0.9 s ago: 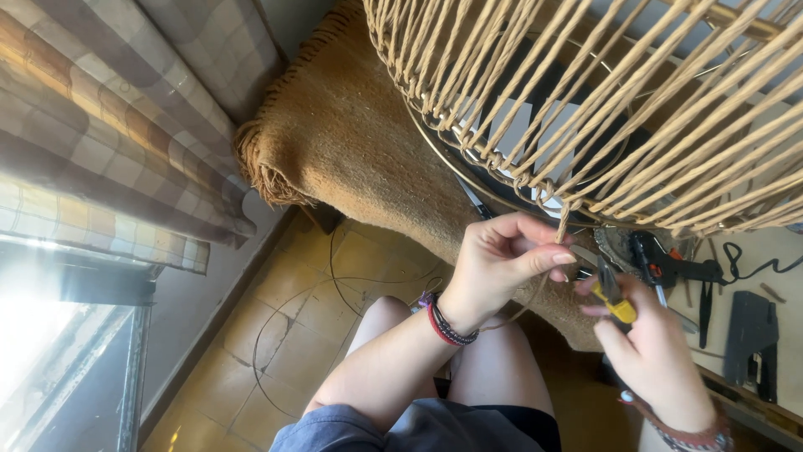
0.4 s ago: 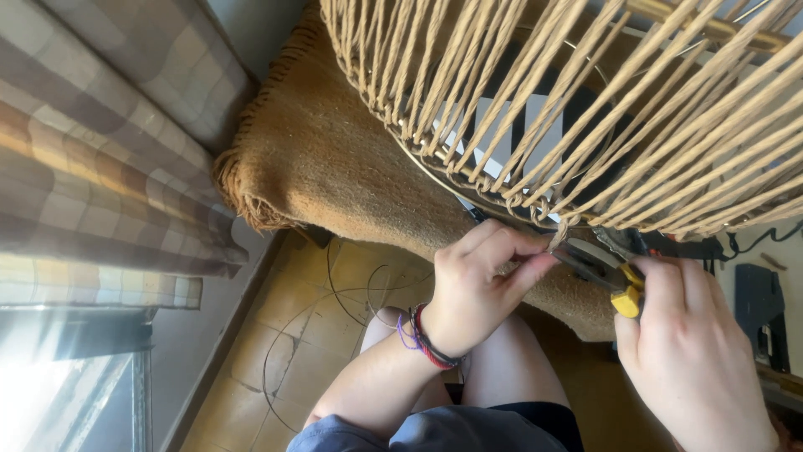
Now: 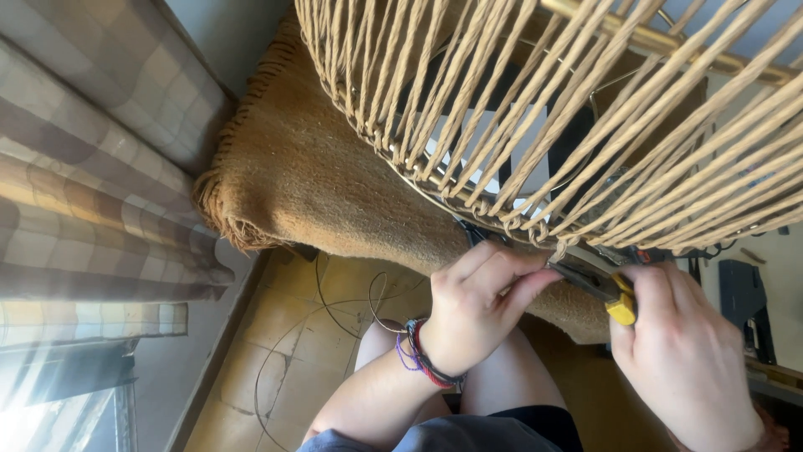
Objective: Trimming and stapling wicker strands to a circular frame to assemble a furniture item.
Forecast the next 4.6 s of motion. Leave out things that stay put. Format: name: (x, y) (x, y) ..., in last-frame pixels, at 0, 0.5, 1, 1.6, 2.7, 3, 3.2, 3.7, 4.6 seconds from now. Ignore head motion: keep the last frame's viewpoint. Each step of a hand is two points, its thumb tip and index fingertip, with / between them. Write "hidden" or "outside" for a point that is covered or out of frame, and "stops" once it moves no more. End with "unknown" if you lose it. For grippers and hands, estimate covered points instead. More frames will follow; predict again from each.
yellow-handled pliers: (612, 294) (563, 347) (628, 345) (621, 332) (408, 208) stops
black hot glue gun: (659, 248) (659, 248) (659, 248) (659, 248) (659, 248) (659, 248) (659, 248) (641, 245) (718, 343)
long wicker strand: (557, 255) (538, 290) stops
short wicker piece: hidden hidden hidden hidden (584, 371) (652, 354) (654, 341) (644, 343) (624, 348)
left hand: (556, 277)/(541, 265) (597, 367)/(610, 358) (596, 293)/(618, 277) (646, 322)/(659, 318) (585, 376)/(573, 386) (671, 363)/(645, 376) (668, 336)/(653, 356) (618, 304)/(618, 310) (623, 341)/(609, 367)
right hand: (629, 311)/(632, 284) (561, 356)/(555, 338) (623, 366)/(607, 334) (619, 364)/(612, 327) (596, 346)/(578, 325) (653, 351)/(652, 371) (657, 316)/(656, 324) (684, 256)/(672, 232) (737, 371)/(734, 332)

